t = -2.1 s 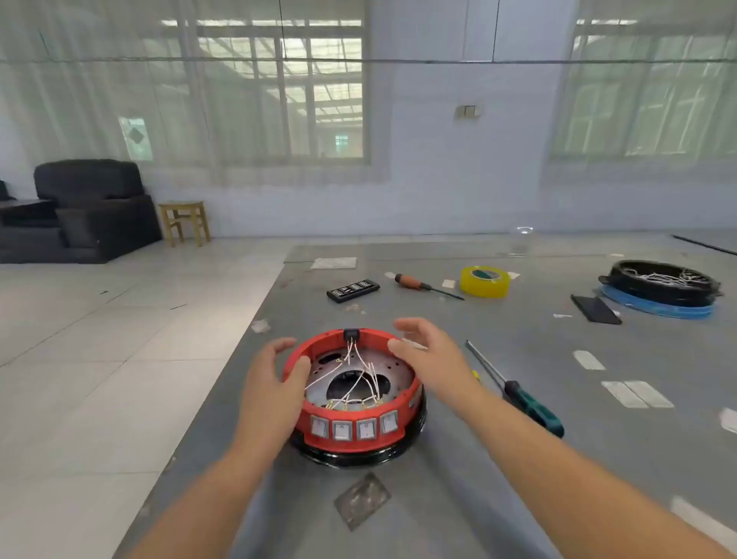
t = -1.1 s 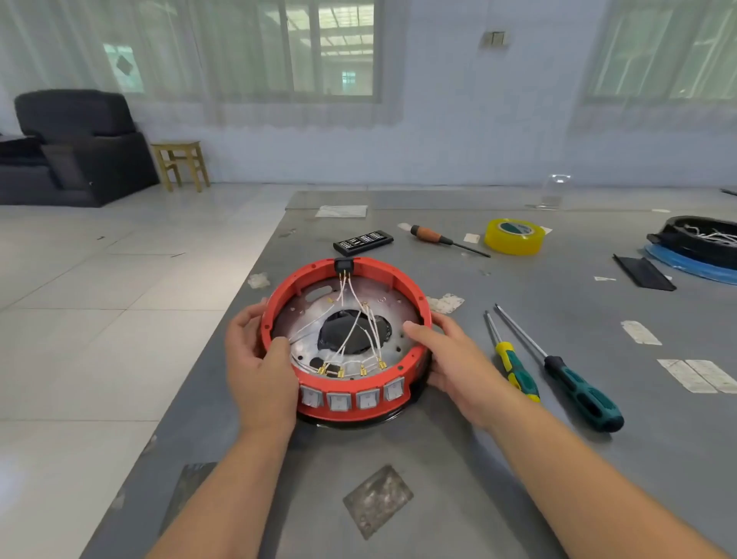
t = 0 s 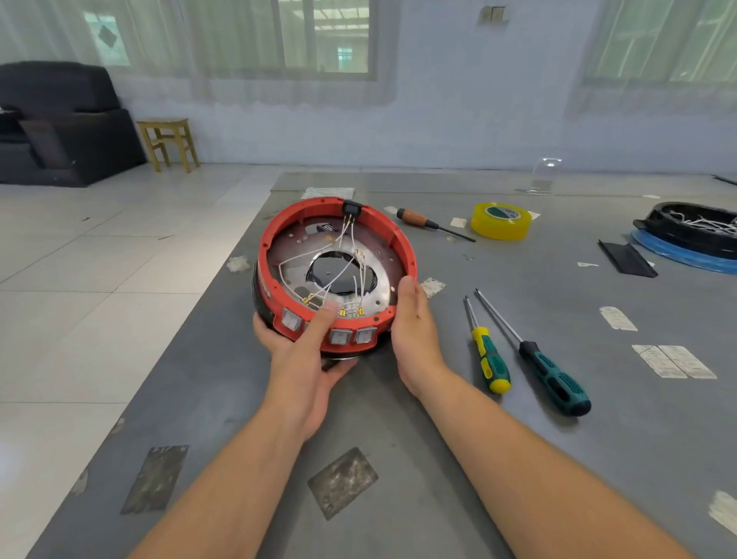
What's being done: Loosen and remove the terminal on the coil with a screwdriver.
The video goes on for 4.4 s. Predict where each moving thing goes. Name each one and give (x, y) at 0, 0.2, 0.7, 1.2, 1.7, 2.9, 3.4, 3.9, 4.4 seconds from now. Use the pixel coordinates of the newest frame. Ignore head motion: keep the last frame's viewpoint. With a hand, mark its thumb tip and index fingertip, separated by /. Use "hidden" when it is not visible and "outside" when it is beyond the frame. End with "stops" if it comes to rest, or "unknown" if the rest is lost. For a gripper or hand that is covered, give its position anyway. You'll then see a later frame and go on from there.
red and black round coil housing with wires: (335, 275) (320, 283) (334, 276) (342, 277) (345, 277) (326, 263) (323, 256) (330, 256) (285, 247)
long screwdriver with teal and black handle: (531, 350) (531, 350) (531, 350) (531, 350) (531, 350) (456, 327) (428, 301) (404, 312) (412, 306)
yellow and green screwdriver: (483, 340) (483, 340) (487, 354) (518, 304) (540, 334) stops
left hand: (333, 303)/(274, 294) (319, 310)/(263, 300) (333, 308)/(268, 291) (338, 315)/(279, 290) (339, 316)/(278, 288) (324, 299)/(257, 273) (312, 303)/(282, 294) (345, 322)/(298, 294) (311, 310)/(267, 306)
right hand: (403, 273)/(400, 274) (389, 273)/(391, 275) (474, 343)/(470, 340) (518, 316)/(499, 299) (496, 330)/(518, 334) (448, 340)/(432, 312) (403, 287)/(419, 276) (392, 281)/(400, 272) (409, 312)/(405, 304)

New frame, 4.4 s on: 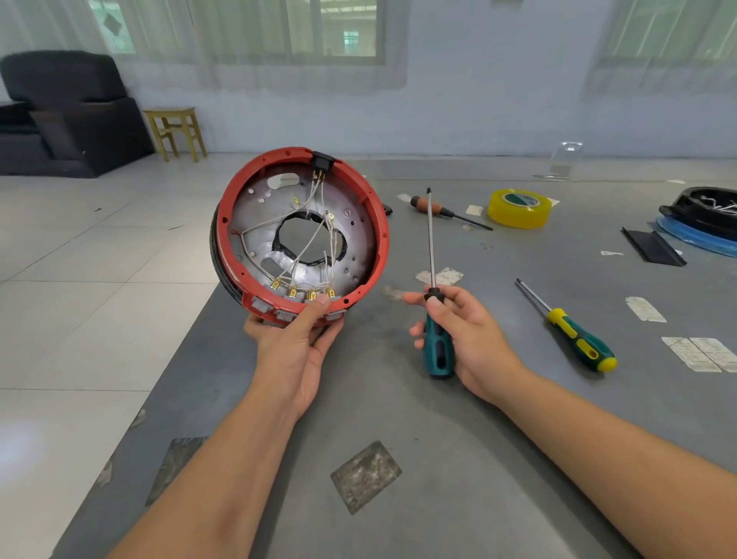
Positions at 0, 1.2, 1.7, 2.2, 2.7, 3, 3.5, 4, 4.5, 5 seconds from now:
red and black round coil housing with wires: (302, 235) (300, 229) (305, 230) (309, 230) (312, 232) (301, 231) (298, 234) (297, 232) (311, 230) (329, 234)
long screwdriver with teal and black handle: (434, 295) (439, 337) (439, 334) (439, 334) (438, 343) (430, 349) (429, 350) (429, 338) (437, 338) (445, 336)
left hand: (329, 299)/(284, 296) (317, 309)/(270, 288) (316, 307)/(264, 278) (318, 309)/(266, 274) (320, 312)/(267, 275) (315, 309)/(262, 278) (315, 308)/(261, 281) (313, 304)/(260, 280) (309, 302)/(280, 275) (313, 305)/(296, 279)
right hand: (429, 301)/(424, 293) (456, 354)/(442, 323) (456, 348)/(440, 317) (456, 348)/(440, 320) (454, 356)/(440, 329) (442, 365)/(431, 341) (441, 359)/(431, 342) (441, 357)/(428, 327) (452, 355)/(437, 331) (459, 352)/(444, 329)

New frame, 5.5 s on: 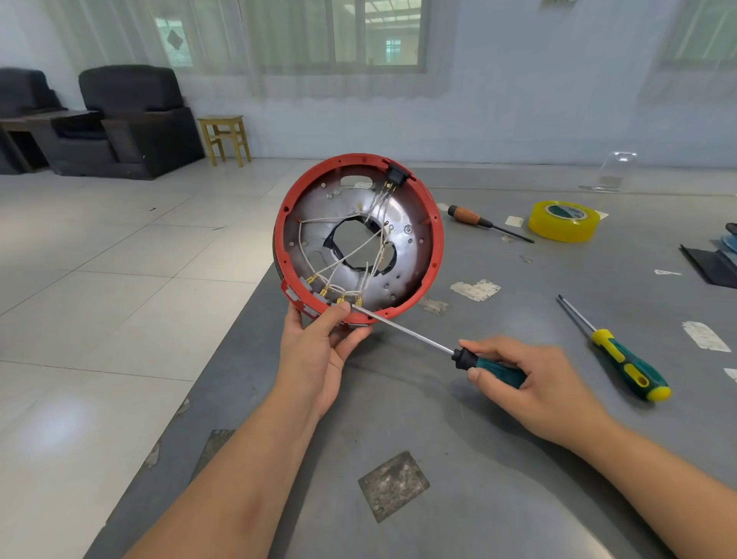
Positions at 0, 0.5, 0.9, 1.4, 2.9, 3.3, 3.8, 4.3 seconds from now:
red and black round coil housing with wires: (358, 239) (341, 236) (333, 235) (312, 241) (344, 236) (366, 242) (367, 244) (353, 239)
long screwdriver with teal and black handle: (462, 357) (469, 357) (463, 358) (450, 365) (467, 349) (477, 348) (474, 352) (462, 352)
left hand: (349, 308)/(332, 290) (344, 307)/(298, 283) (350, 312)/(298, 291) (345, 310)/(295, 303) (339, 308)/(323, 289) (344, 316)/(333, 295) stops
right hand: (475, 374)/(462, 348) (482, 375)/(469, 348) (476, 377)/(462, 347) (461, 385)/(450, 356) (482, 365)/(470, 339) (494, 361)/(477, 336) (488, 366)/(474, 343) (476, 368)/(462, 344)

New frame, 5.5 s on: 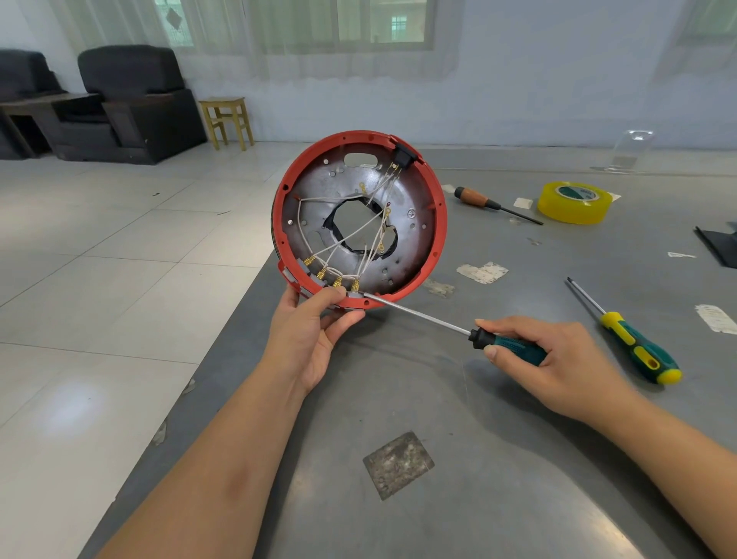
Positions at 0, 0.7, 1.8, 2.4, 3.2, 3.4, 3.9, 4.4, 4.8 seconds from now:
red and black round coil housing with wires: (359, 220) (344, 218) (350, 220) (360, 227) (358, 231) (357, 229) (351, 229) (332, 227) (335, 227)
long screwdriver with teal and black handle: (478, 338) (465, 342) (466, 344) (469, 345) (474, 339) (474, 336) (471, 345) (460, 350) (464, 348)
left hand: (345, 292)/(332, 275) (339, 290)/(327, 280) (329, 273)/(322, 278) (330, 282)/(321, 283) (330, 302)/(325, 298) (330, 302)/(324, 297) (331, 302)/(323, 296) (327, 299)/(316, 296) (329, 301)/(316, 296)
right hand: (491, 353)/(476, 327) (476, 356)/(464, 335) (477, 356)/(465, 337) (485, 358)/(469, 338) (495, 353)/(474, 327) (492, 346)/(471, 323) (487, 357)/(470, 336) (479, 361)/(461, 345) (484, 362)/(466, 341)

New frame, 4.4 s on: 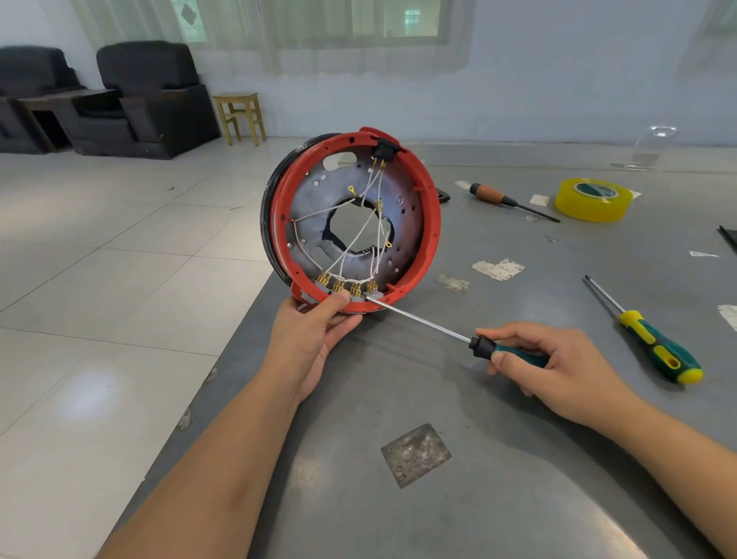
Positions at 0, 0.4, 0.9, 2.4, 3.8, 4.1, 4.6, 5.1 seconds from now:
red and black round coil housing with wires: (351, 221) (355, 221) (355, 221) (337, 218) (369, 223) (362, 221) (346, 212) (342, 217)

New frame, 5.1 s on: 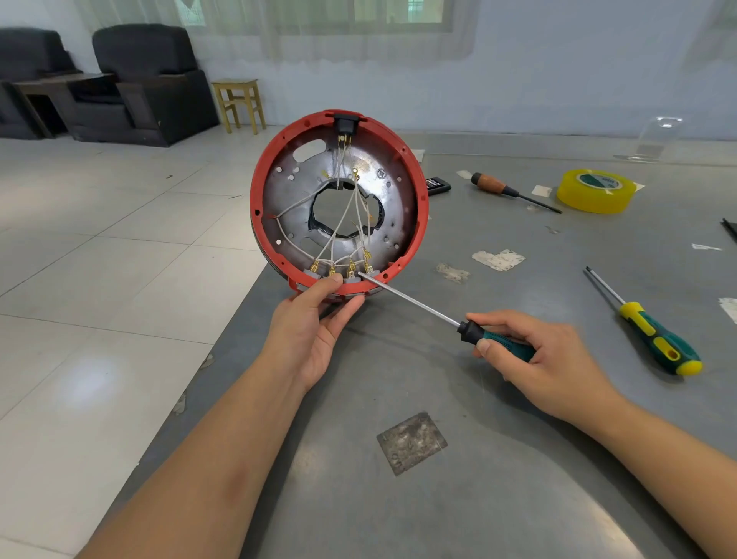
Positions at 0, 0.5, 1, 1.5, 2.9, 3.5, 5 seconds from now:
red and black round coil housing with wires: (340, 204) (344, 207) (361, 212) (356, 214) (362, 211) (364, 213) (339, 209)
long screwdriver with teal and black handle: (466, 330) (470, 332) (469, 334) (468, 335) (480, 336) (480, 341) (467, 336)
left hand: (342, 281)/(342, 279) (344, 279)/(311, 265) (343, 267)/(325, 270) (327, 265)/(330, 275) (342, 284)/(319, 263) (344, 287)/(328, 272) (334, 277)/(324, 275)
right hand: (482, 344)/(467, 322) (488, 344)/(472, 321) (485, 349)/(468, 323) (484, 351)/(469, 327) (500, 351)/(480, 327) (497, 352)/(480, 331) (484, 341)/(468, 329)

